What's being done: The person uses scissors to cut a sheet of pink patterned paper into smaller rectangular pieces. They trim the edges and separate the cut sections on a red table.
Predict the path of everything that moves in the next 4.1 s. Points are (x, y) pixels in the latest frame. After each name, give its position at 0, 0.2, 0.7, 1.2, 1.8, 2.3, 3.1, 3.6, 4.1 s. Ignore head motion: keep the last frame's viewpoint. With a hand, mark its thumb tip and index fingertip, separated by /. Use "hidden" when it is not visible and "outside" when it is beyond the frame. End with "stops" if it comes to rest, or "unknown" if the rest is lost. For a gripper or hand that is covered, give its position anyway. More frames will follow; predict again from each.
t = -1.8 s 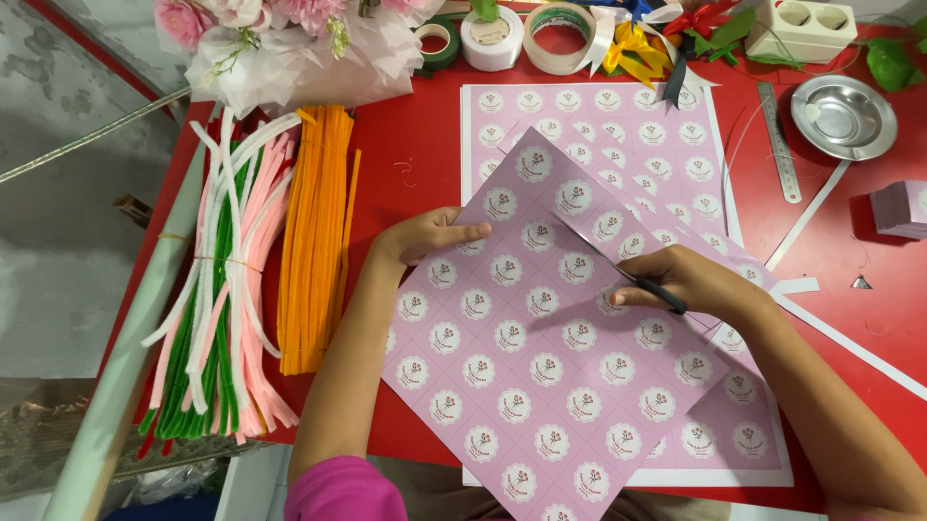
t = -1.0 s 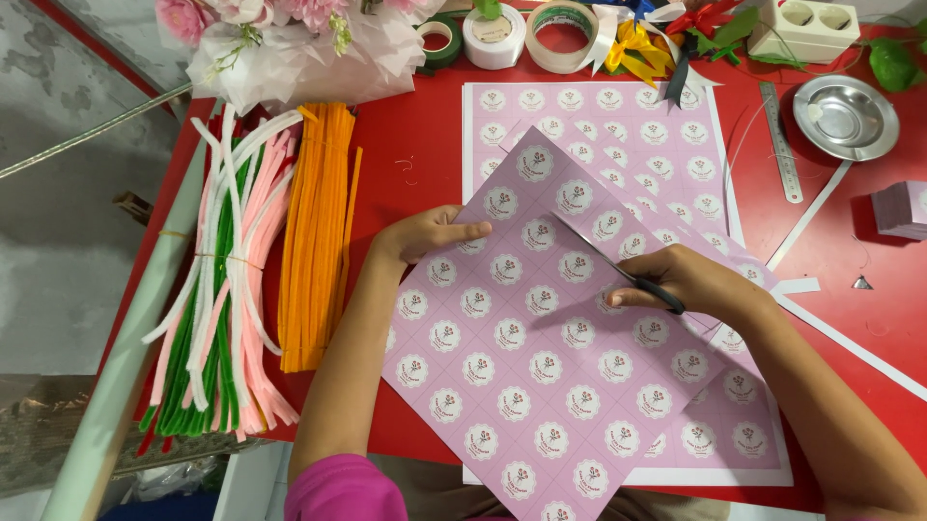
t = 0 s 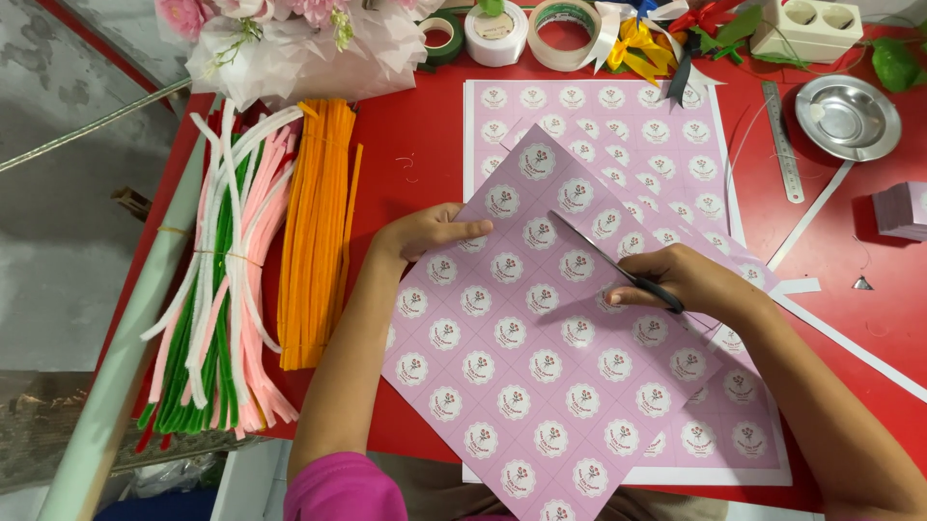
black-handled scissors: (621, 271) (622, 270) (623, 272) (612, 260) stops
right hand: (616, 299)/(628, 297) (617, 300)/(628, 296) (622, 308)/(616, 281) (607, 294)/(647, 279) (606, 283)/(601, 270) (605, 282)/(600, 270) (602, 282)/(602, 276) stops

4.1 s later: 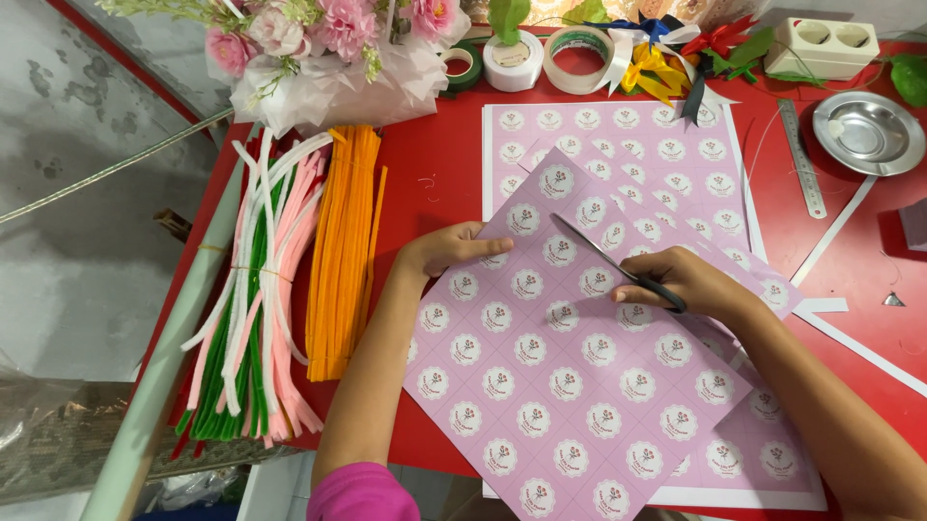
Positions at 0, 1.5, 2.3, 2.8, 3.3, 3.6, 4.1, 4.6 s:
left hand: (515, 237)/(518, 253) (512, 225)/(522, 215) (510, 229)/(524, 229) stops
right hand: (620, 298)/(626, 293) (620, 309)/(607, 279) stops

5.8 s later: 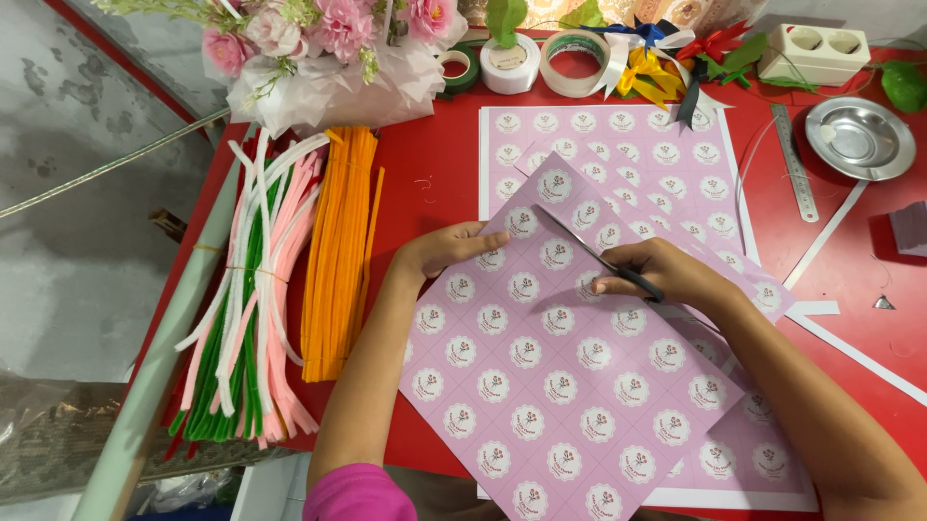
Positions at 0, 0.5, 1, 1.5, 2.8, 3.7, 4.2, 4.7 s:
black-handled scissors: (604, 263) (603, 263) (607, 266) (593, 251) stops
right hand: (599, 288)/(601, 281) (596, 288)/(600, 283) (603, 305)/(589, 268) (592, 278)/(586, 260) (585, 271)/(588, 271) stops

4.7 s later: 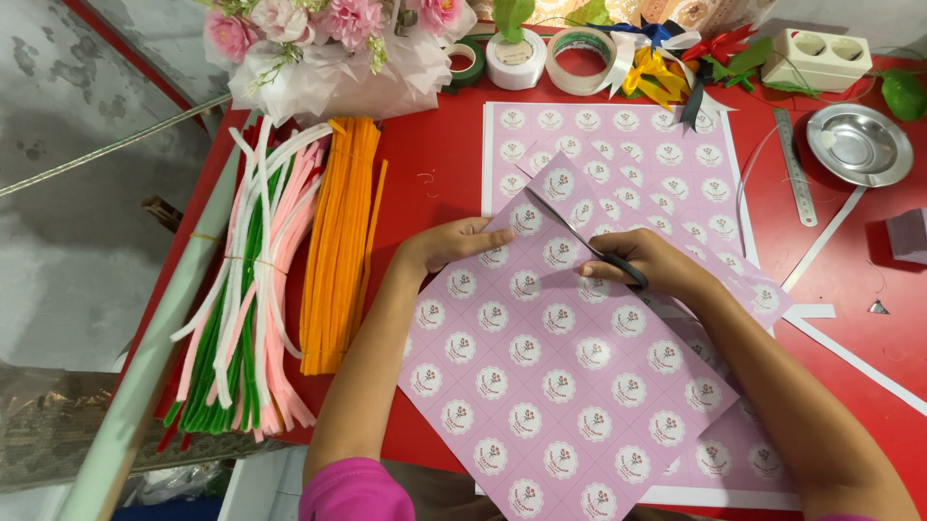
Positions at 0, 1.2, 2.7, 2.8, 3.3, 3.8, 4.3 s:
black-handled scissors: (589, 249) (594, 252) (579, 237) (580, 237) (577, 238) (636, 197) (816, 299)
large pink patterned paper sheet: (559, 350) (558, 352) (558, 353) (559, 353) (551, 362) (557, 365) (559, 379)
left hand: (513, 226)/(525, 234) (512, 229)/(521, 234) (507, 229)/(516, 232) (510, 230)/(517, 232) (515, 232)/(522, 236) (513, 232)/(523, 238) (514, 260)/(517, 259)
right hand: (583, 270)/(591, 272) (591, 280)/(583, 260) (575, 265)/(568, 252) (574, 265)/(567, 250) (570, 267)/(571, 258) (624, 246)/(621, 209) (798, 347)/(812, 308)

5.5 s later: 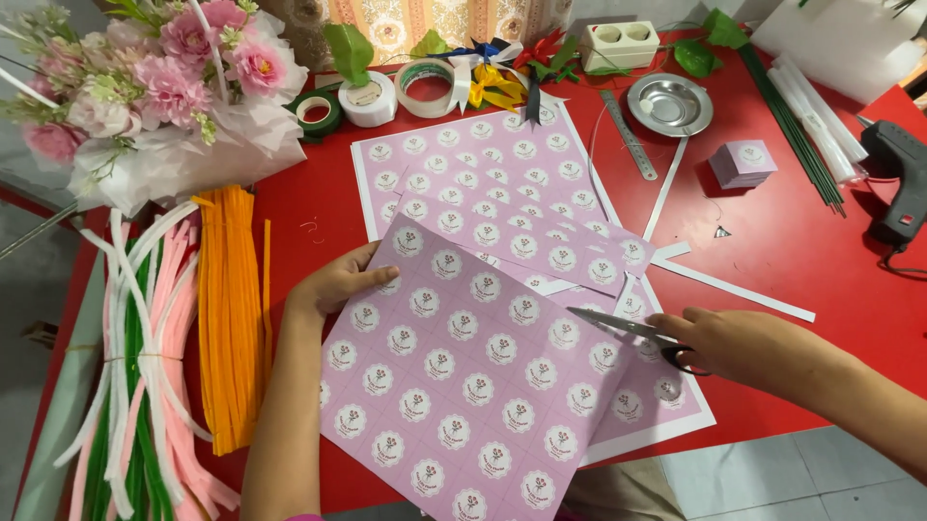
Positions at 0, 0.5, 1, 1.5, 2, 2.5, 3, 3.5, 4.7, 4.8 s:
bunch of pink patterned paper strips: (527, 234) (527, 234) (527, 234) (528, 238) (523, 232) (524, 236) (520, 232) (525, 171) (629, 63) (627, 67)
right hand: (681, 365)/(655, 328) (649, 350)/(641, 331) (578, 269)/(579, 201) (575, 264)/(580, 210) (572, 265)/(590, 237) (553, 271)/(552, 195) (552, 273)/(562, 212) (575, 199)/(597, 190) (631, 103)/(644, 96) (621, 106)/(635, 93)

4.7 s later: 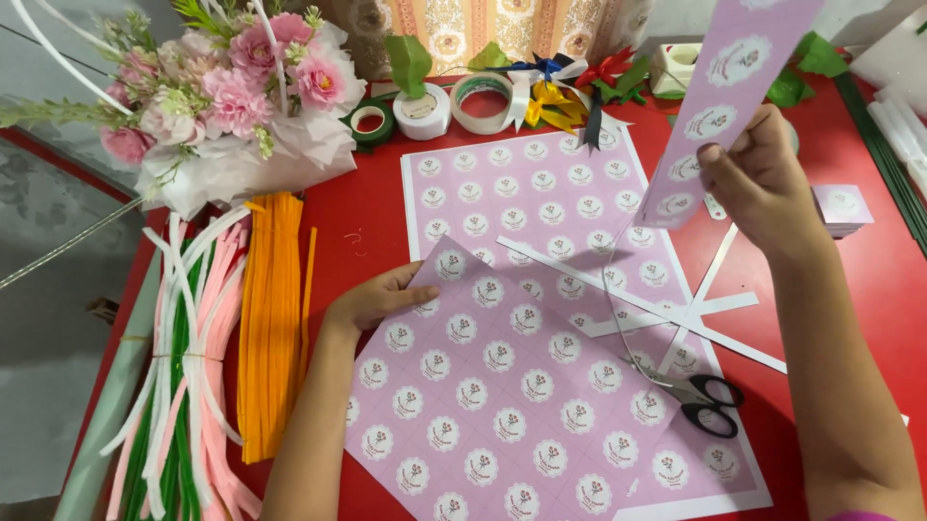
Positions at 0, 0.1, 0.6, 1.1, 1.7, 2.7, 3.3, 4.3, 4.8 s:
bunch of pink patterned paper strips: (717, 109) (714, 113) (686, 114) (695, 116) (550, 202) (678, 104) (689, 97) (762, 108) (715, 91)
left hand: (435, 292)/(452, 282) (437, 294)/(453, 283) (434, 292)/(452, 278) (438, 294)/(453, 266) stops
right hand: (711, 149)/(728, 142) (700, 151)/(718, 139) (660, 166)/(671, 158) (631, 188)/(633, 162) (616, 223)/(605, 206) (675, 164)/(653, 144) (657, 176)/(660, 133) (617, 205)/(648, 169) (624, 201)/(636, 174)

